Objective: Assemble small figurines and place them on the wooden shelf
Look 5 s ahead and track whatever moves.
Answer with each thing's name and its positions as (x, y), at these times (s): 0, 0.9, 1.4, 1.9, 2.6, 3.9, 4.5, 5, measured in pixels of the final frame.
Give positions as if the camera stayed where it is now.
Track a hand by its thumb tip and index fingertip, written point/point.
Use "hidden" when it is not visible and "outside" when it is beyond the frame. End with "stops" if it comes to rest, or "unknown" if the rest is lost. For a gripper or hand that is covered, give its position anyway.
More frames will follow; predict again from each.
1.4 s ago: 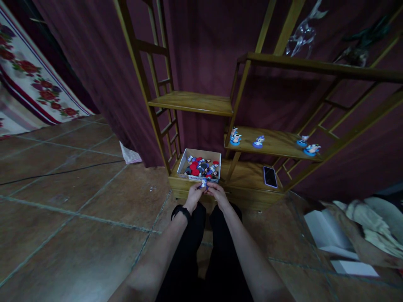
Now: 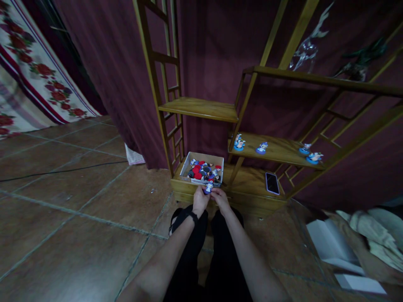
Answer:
white duck figurine on purple base: (208, 188) (208, 188) (209, 188) (208, 188) (209, 188) (217, 189) (218, 191) (215, 186)
left hand: (211, 195)/(207, 190) (210, 194)/(205, 190) (211, 193)/(207, 189) (210, 194)/(207, 191) (209, 196)/(209, 191) (210, 196)/(215, 192) (212, 198)/(218, 194) (216, 192)/(213, 189)
right hand: (211, 193)/(211, 191) (211, 192)/(211, 191) (212, 191)/(212, 190) (211, 191)/(212, 190) (210, 192)/(210, 191) (215, 194)/(217, 190) (218, 197)/(221, 192) (220, 192)/(220, 190)

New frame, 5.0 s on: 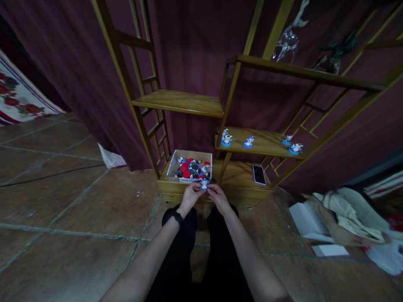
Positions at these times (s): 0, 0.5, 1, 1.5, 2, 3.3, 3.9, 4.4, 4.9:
white duck figurine on purple base: (204, 185) (204, 184) (204, 184) (204, 184) (206, 185) (289, 139) (281, 145) stops
right hand: (209, 191)/(209, 188) (209, 188)/(208, 186) (209, 189)/(208, 185) (208, 188)/(208, 185) (208, 187)/(208, 183) (288, 142)/(291, 137) (290, 135)/(290, 132) (282, 144)/(280, 141) (284, 145)/(281, 141)

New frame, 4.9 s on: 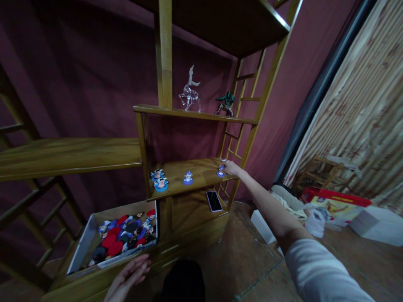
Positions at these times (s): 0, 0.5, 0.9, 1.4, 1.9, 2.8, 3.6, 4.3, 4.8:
small white duck figure: hidden hidden hidden hidden hidden (140, 220) (141, 222) (139, 217) (131, 221)
round purple figurine base: hidden hidden hidden hidden hidden hidden (134, 226) (121, 223) (125, 226)
left hand: (145, 265)/(149, 257) (145, 265)/(149, 258) (143, 265)/(146, 258) (100, 252)/(95, 251) (86, 242)/(80, 238) (92, 231)/(91, 227) (110, 229)/(110, 225) (120, 227)/(118, 222) (124, 225)/(126, 223)
right hand: (222, 172)/(220, 169) (221, 172)/(219, 169) (223, 167)/(222, 163) (165, 239)/(163, 238) (147, 226)/(141, 225) (141, 222)/(137, 221) (136, 226)/(136, 225) (139, 216)/(137, 210) (127, 226)/(122, 221)

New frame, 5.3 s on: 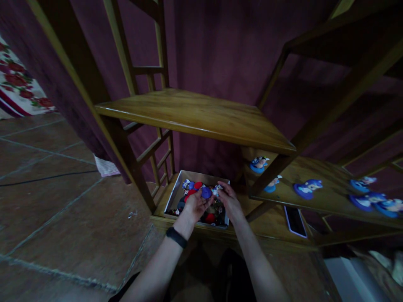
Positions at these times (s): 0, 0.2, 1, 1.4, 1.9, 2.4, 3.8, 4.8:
small white duck figure: (217, 190) (215, 189) (213, 190) (214, 190) (213, 193) (213, 195) (206, 194) (209, 201)
round purple figurine base: (206, 193) (208, 193) (210, 195) (210, 195) (210, 199) (209, 199) (205, 200) (209, 209)
left hand: (202, 190)/(206, 190) (204, 191)/(207, 190) (207, 192)/(210, 192) (208, 192)/(209, 194) (207, 193)/(207, 198) (209, 192)/(208, 199) (204, 195)/(204, 195) (207, 205)/(208, 202)
right hand: (220, 191)/(219, 183) (218, 191)/(218, 183) (216, 193)/(214, 185) (216, 193)/(215, 187) (215, 196)/(212, 192) (214, 197)/(213, 193) (210, 197)/(208, 198) (215, 206)/(212, 203)

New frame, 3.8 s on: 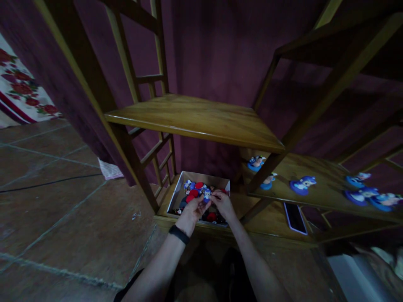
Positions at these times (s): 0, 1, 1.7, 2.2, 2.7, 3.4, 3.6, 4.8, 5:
small white duck figure: (207, 193) (210, 200) (220, 267) (220, 282) (220, 278) (215, 259) stops
round purple figurine base: (206, 199) (210, 207) (220, 280) (220, 297) (220, 292) (215, 272) stops
left hand: (205, 195)/(205, 194) (208, 203)/(209, 201) (218, 274)/(219, 271) outside/(226, 291) (221, 299)/(223, 285) (216, 268)/(215, 269) (217, 267)/(216, 268) stops
right hand: (210, 196)/(209, 197) (216, 204)/(213, 202) (230, 280)/(226, 267) (230, 298)/(224, 289) (228, 294)/(222, 283) (218, 266)/(216, 264) (220, 267)/(216, 264) (216, 264)/(212, 265) (217, 266)/(214, 266)

